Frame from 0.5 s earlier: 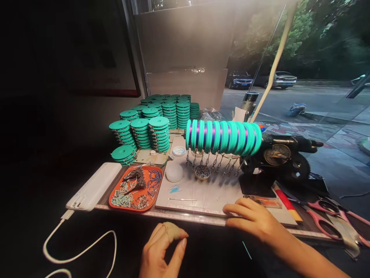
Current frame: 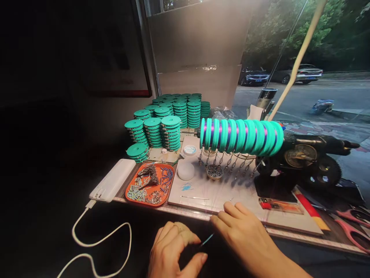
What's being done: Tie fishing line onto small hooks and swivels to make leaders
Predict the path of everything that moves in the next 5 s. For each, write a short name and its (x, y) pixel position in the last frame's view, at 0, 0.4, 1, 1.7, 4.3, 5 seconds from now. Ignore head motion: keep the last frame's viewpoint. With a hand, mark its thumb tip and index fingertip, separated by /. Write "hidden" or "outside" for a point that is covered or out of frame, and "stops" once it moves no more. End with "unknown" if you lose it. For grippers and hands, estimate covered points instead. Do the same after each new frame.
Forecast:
thin pink fishing line with blue sleeve: (207, 240) (195, 244) (189, 226) hidden (193, 223) (195, 210)
small metal swivel: hidden hidden hidden (170, 218) (192, 223) (195, 210)
left hand: (199, 251)/(200, 246) (191, 242)/(190, 257) (157, 196)/(162, 199) (175, 218)/(170, 216) (187, 226)/(191, 224) (187, 211)/(194, 214)
right hand: (215, 218)/(219, 231) (200, 240)/(199, 244) (198, 223)/(194, 230) unknown

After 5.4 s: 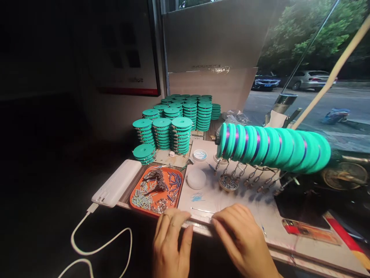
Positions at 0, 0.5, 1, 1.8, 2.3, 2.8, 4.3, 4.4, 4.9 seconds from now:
thin pink fishing line with blue sleeve: (207, 222) (208, 224) (208, 224) (230, 223) (232, 221) (250, 233) (255, 238) (255, 237) (257, 235)
left hand: (188, 227)/(194, 218) (192, 240)/(197, 216) (190, 242)/(196, 219) (187, 236)/(199, 214) unknown
right hand: (218, 220)/(215, 228) (218, 222)/(214, 228) (224, 222)/(218, 229) (270, 235)/(249, 227) (270, 232)/(251, 228) (263, 232)/(255, 241) (257, 231)/(261, 243) (259, 230)/(263, 243) (263, 229)/(267, 241)

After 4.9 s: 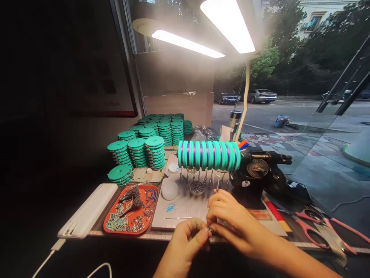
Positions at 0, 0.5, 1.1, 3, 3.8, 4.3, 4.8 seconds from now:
thin pink fishing line with blue sleeve: (209, 229) (213, 232) (214, 243) (207, 245) (211, 237) (223, 246) (193, 237)
small metal swivel: (208, 229) hidden hidden (205, 247) (216, 251) (223, 254) (222, 254)
left hand: (212, 229)/(210, 242) (213, 238)/(211, 245) (216, 247)/(219, 254) (213, 250)/(209, 251) (213, 241)/(216, 241) (230, 262)/(223, 265) (203, 239)/(207, 241)
right hand: (212, 223)/(213, 231) (221, 228)/(212, 225) (213, 237)/(214, 243) outside/(217, 267) (221, 242)/(221, 240) (230, 257)/(226, 264) (196, 230)/(200, 237)

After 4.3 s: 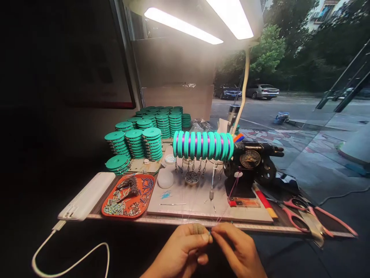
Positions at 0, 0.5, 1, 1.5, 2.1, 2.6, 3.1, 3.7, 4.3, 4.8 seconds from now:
thin pink fishing line with blue sleeve: (211, 229) (183, 220) (189, 206) (211, 228) (217, 226) (191, 216) (193, 208) (216, 230) (218, 231) (220, 229)
small metal swivel: (210, 234) (209, 234) (208, 234) (207, 235) hidden hidden hidden hidden (216, 244) hidden
left hand: (215, 241)/(209, 243) (193, 221)/(196, 224) (192, 222)/(205, 220) (213, 234)/(208, 237) (214, 230)/(213, 242) (201, 216)/(200, 226) (198, 228)/(210, 230) (219, 236)/(215, 239) (220, 239)/(218, 241) (224, 240)/(218, 244)
right hand: (217, 238)/(213, 244) (186, 214)/(190, 221) (190, 199)/(190, 204) (206, 242)/(204, 244) (226, 253)/(218, 260) (195, 213)/(196, 221) (193, 200)/(197, 208) (220, 249)/(211, 249) (220, 252)/(223, 253) (215, 238)/(211, 246)

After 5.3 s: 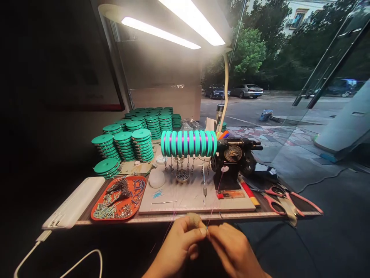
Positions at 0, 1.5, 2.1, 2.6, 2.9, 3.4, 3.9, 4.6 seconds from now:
thin pink fishing line with blue sleeve: (209, 222) (170, 207) (190, 225) (186, 217) (189, 220) (165, 211) (189, 223) (186, 220)
left hand: (210, 230)/(205, 234) (179, 226)/(191, 218) (192, 225)/(189, 229) (187, 223)/(186, 225) (189, 223)/(185, 227) (179, 222)/(188, 222) (191, 225)/(186, 226) (186, 222)/(181, 224)
right hand: (213, 237)/(207, 245) (163, 199)/(169, 205) (189, 250)/(189, 260) (175, 207)/(173, 208) (190, 247)/(188, 246) (159, 204)/(162, 207) (184, 258)/(183, 262) (191, 232)/(186, 230)

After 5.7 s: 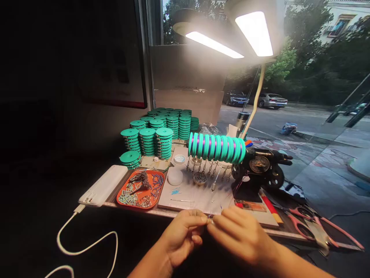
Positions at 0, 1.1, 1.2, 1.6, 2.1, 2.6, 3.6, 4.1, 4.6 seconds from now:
thin pink fishing line with blue sleeve: (211, 218) (209, 216) (212, 215) (220, 221) (217, 220) (220, 222) (227, 224) (234, 226) (231, 221)
small metal swivel: (209, 221) (209, 221) (209, 221) (211, 222) (214, 224) (218, 230) (224, 232) (230, 237) hidden
left hand: (211, 220)/(203, 222) (207, 223)/(208, 226) (212, 225)/(208, 224) (219, 228)/(214, 228) (213, 224)/(214, 231) (221, 227)/(218, 233) (227, 232)/(223, 238) (232, 241)/(229, 241) (230, 238)/(225, 238)
right hand: (217, 228)/(209, 228) (197, 205)/(193, 208) (211, 207)/(203, 209) (218, 236)/(215, 242) unknown

